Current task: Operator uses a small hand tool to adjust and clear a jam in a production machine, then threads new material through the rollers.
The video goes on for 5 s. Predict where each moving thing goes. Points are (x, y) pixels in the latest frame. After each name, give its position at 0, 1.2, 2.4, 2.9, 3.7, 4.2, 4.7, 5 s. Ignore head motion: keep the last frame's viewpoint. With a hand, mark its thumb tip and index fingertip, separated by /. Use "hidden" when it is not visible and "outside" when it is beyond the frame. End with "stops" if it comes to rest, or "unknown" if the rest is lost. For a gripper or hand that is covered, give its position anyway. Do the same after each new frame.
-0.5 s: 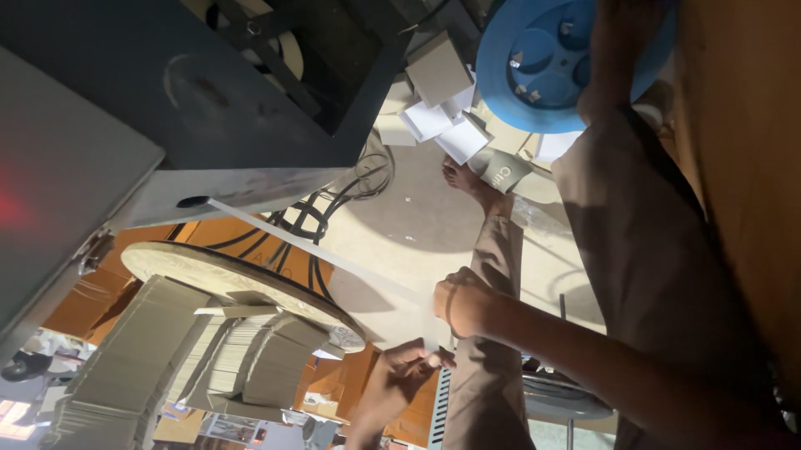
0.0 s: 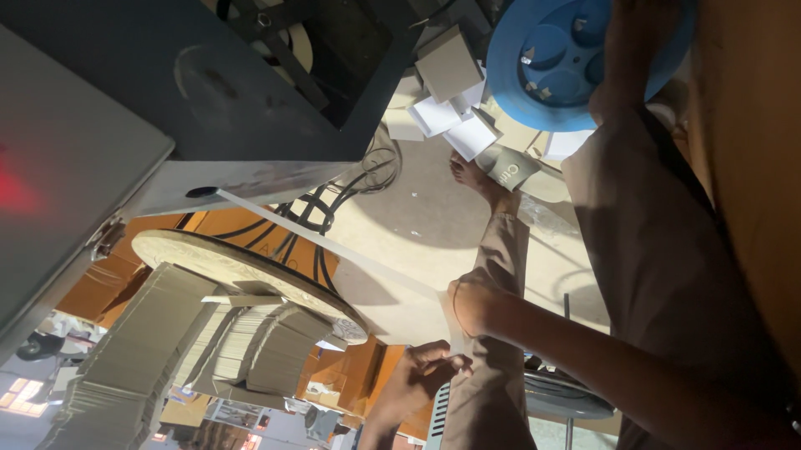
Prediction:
long white tape strip: (340, 251) (386, 264) outside outside outside outside outside outside
left hand: (457, 371)/(458, 369) (347, 435)/(361, 416) outside outside outside outside outside outside
right hand: (472, 320)/(469, 308) (439, 376)/(419, 357) outside outside outside outside outside outside

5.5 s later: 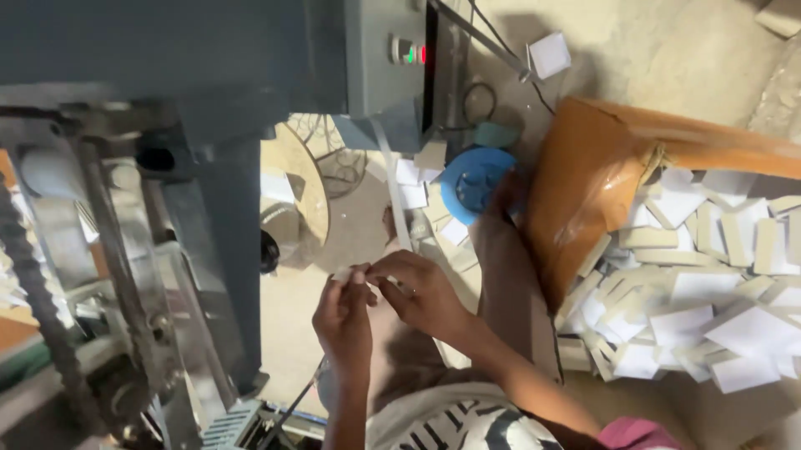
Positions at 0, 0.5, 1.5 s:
long white tape strip: (397, 198) (415, 212) (367, 290)
left hand: (362, 280)/(365, 269) (377, 308)/(379, 294) (340, 361)/(345, 347)
right hand: (382, 284)/(370, 271) (397, 302)/(388, 293) (356, 374)/(349, 361)

